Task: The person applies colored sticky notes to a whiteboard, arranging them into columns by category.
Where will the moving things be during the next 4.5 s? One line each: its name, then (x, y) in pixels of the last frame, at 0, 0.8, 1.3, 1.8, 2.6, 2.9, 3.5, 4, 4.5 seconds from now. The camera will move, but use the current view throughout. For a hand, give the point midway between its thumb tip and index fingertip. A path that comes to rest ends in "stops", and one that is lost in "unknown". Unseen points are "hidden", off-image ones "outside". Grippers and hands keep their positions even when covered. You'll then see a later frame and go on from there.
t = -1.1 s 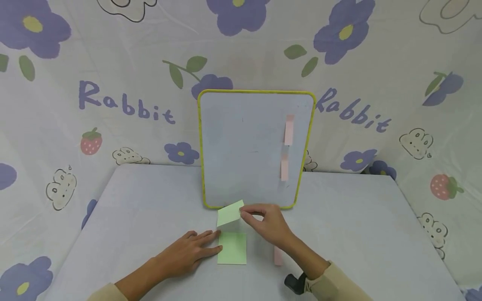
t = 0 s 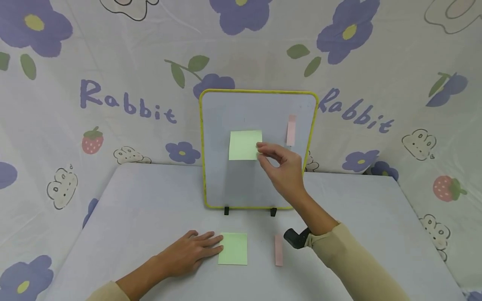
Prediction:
green square sticky note: (246, 145) (249, 126) stops
left hand: (222, 242) (222, 241) (223, 241) (229, 203) (240, 132) stops
right hand: (261, 154) (265, 135) (264, 136) (265, 136) (264, 137) (261, 136) (252, 131) (258, 131) (268, 130)

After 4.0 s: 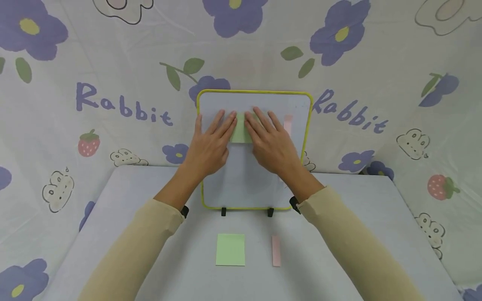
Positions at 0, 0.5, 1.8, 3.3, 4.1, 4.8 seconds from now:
left hand: (236, 133) (235, 133) (235, 138) (222, 224) (222, 240) (222, 241)
right hand: (254, 132) (263, 131) (266, 136) (249, 228) (244, 248) (245, 250)

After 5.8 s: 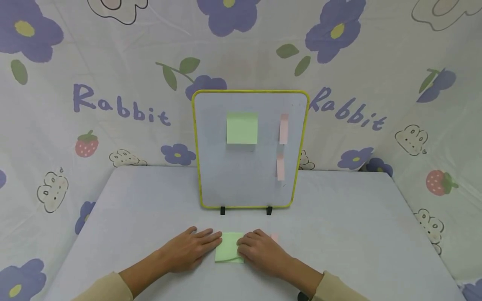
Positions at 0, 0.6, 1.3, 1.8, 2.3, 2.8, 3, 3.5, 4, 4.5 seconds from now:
green square sticky note: (230, 246) (229, 242) (229, 236) (229, 233) (229, 232) (234, 211) (232, 205) (232, 183) (236, 168) (238, 165)
right hand: (244, 243) (246, 237) (244, 226) (244, 223) (244, 222) (245, 210) (244, 203) (246, 183) (250, 172) (252, 170)

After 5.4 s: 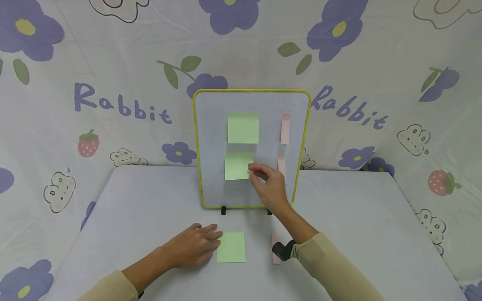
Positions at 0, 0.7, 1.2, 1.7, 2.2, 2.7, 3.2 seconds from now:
left hand: (224, 239) (232, 174) (236, 168) stops
right hand: (253, 170) (251, 169) (250, 171) (243, 168) (244, 167) (252, 166) (256, 165)

